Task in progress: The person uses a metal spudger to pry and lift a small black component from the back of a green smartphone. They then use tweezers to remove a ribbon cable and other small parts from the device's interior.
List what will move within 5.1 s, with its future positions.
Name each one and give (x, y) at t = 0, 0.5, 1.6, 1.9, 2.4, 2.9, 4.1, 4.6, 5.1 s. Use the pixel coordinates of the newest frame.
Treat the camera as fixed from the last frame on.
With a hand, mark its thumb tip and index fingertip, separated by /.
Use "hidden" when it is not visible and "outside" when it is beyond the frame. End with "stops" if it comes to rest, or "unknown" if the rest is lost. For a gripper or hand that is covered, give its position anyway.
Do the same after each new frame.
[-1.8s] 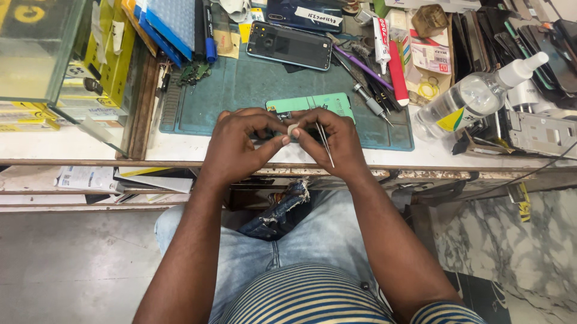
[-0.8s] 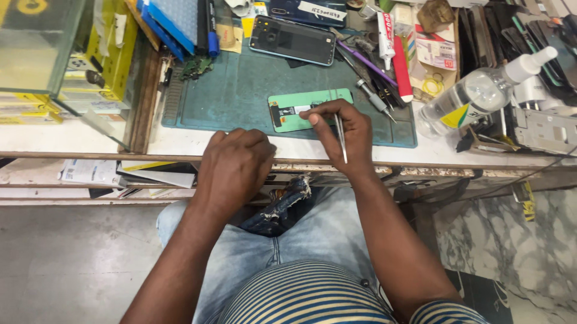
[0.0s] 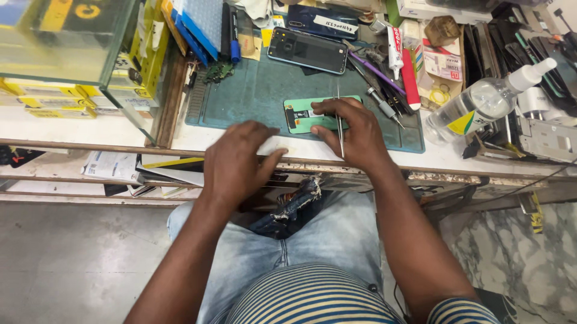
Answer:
metal tweezers: (340, 126) (345, 119) (335, 100) (338, 96) (341, 96) (334, 94) (322, 93) (361, 89) (334, 108)
left hand: (284, 150)/(276, 129) (304, 143)/(287, 98) (305, 132)/(284, 94) (301, 125)/(285, 95) (300, 125)/(284, 95) (301, 127)/(285, 99) (302, 129)/(285, 101) (284, 120)/(274, 74) (294, 125)/(289, 89)
right hand: (315, 129)/(319, 111) (326, 117)/(330, 104) (310, 102)/(315, 94) (309, 96)/(321, 90) (310, 96)/(326, 90) (299, 95)/(317, 89) (291, 101)/(310, 92) (343, 65)/(332, 78) (312, 98)/(314, 95)

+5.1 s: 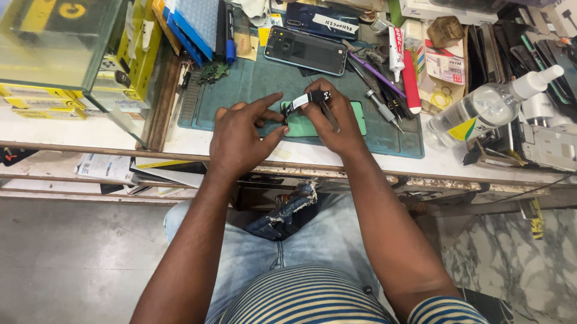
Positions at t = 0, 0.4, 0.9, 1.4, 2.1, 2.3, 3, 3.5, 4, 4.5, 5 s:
metal tweezers: (328, 114) (310, 125) (318, 121) (307, 125) (298, 122) (301, 123) (301, 120) (324, 110) (331, 115) (339, 115) (344, 105)
left hand: (285, 132)/(280, 95) (272, 119)/(258, 83) (270, 122)/(264, 114) (273, 127)/(269, 120) (268, 125)/(271, 118) (263, 126)/(270, 118) (273, 125)/(273, 112) (257, 119)/(264, 113) (259, 126)/(261, 126) (267, 132)/(269, 116) (272, 130)/(274, 107)
right hand: (305, 104)/(307, 101) (303, 122)/(293, 110) (306, 117)/(296, 109) (284, 126)/(289, 112) (277, 127)/(284, 109) (277, 126)/(284, 110) (277, 126)/(286, 109) (300, 98)/(300, 92) (316, 90)/(300, 86) (324, 86)/(314, 82) (326, 82)/(325, 73)

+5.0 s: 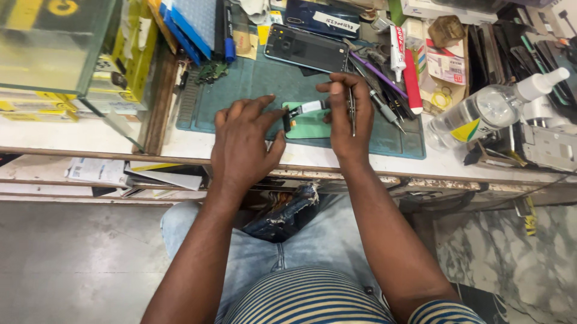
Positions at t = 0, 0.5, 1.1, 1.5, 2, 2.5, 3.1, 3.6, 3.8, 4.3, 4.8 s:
metal tweezers: (352, 110) (364, 110) (337, 106) (331, 126) (322, 127) (333, 128) (330, 140) (327, 141) (337, 139) (336, 109) (333, 114)
left hand: (280, 135)/(281, 112) (285, 136)/(287, 118) (285, 135)/(285, 119) (282, 131)/(278, 123) (279, 126)/(275, 115) (274, 129)/(277, 116) (270, 127)/(279, 116) (270, 127)/(280, 116) (277, 127)/(279, 115) (299, 142)/(287, 123) (299, 138)/(288, 121)
right hand: (335, 87)/(334, 78) (347, 98)/(358, 76) (319, 96)/(324, 84) (309, 118)/(312, 113) (301, 122)/(304, 116) (307, 118)/(310, 116) (305, 134)/(310, 131) (301, 134)/(306, 130) (312, 122)/(316, 120) (311, 113)/(313, 106) (309, 117)/(311, 110)

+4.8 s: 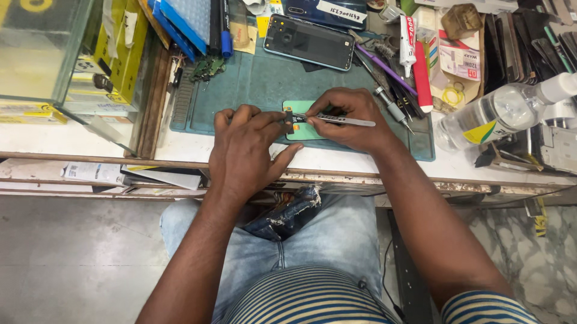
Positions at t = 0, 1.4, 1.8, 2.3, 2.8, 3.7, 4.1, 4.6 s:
metal tweezers: (337, 120) (334, 123) (337, 107) (331, 129) (332, 135) (295, 108) (296, 103) (337, 89)
right hand: (311, 122)/(313, 116) (313, 125)/(312, 120) (309, 117)/(310, 111) (313, 130)/(309, 123) (313, 133)/(310, 127) (291, 122)/(292, 114) (294, 121)/(296, 115) (342, 69)/(324, 91)

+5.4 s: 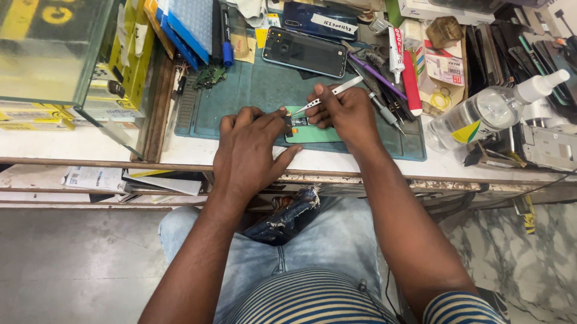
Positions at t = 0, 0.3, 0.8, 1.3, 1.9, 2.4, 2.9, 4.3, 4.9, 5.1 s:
metal tweezers: (328, 95) (339, 99) (331, 100) (331, 99) (332, 104) hidden hidden (297, 114) (296, 121) (297, 125)
left hand: (298, 149)/(283, 129) (297, 148)/(283, 128) (299, 149)/(283, 129) (299, 148)/(284, 126) (299, 148)/(284, 127) (299, 148)/(286, 124) (300, 148)/(287, 116) (286, 161)/(277, 117) (285, 175)/(273, 115) (284, 177)/(273, 114)
right hand: (318, 86)/(311, 101) (328, 90)/(319, 101) (322, 89)/(314, 103) (322, 87)/(314, 105) (319, 99)/(311, 105) (301, 140)/(304, 129) (305, 142)/(308, 132) (287, 123)/(292, 117) (289, 134)/(292, 126) (289, 138)/(292, 128)

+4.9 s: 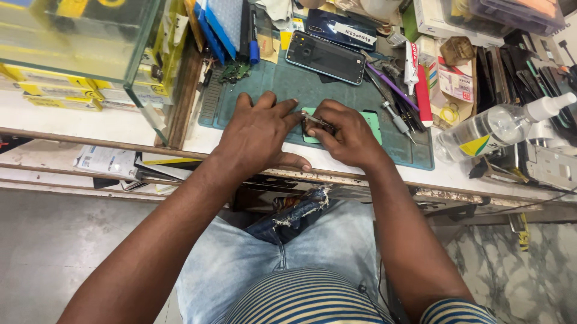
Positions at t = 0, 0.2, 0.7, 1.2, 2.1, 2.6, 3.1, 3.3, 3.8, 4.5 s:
metal tweezers: (318, 122) (319, 126) (327, 134) (333, 148) (345, 157) (352, 162) (355, 163) (359, 160) (362, 158) (357, 157)
small black component strip: (306, 127) (306, 130) (317, 136) (321, 158) (331, 133) (333, 172) (315, 172) (324, 163) (322, 164) hidden
left hand: (306, 172)/(298, 115) (304, 174)/(298, 114) (306, 173)/(300, 115) (309, 174)/(303, 115) (328, 138)/(322, 135) (324, 178)/(326, 168) (308, 177)/(309, 166) (315, 169)/(316, 160) (312, 176)/(315, 164) (315, 187)/(314, 171)
right hand: (311, 134)/(315, 127) (311, 138)/(314, 129) (317, 144)/(320, 138) (326, 161)/(327, 156) (342, 145)/(334, 134) (339, 174)/(341, 167) (335, 170)/(336, 165) (335, 165)/(337, 163) (339, 160)/(340, 161) (340, 146)/(346, 150)

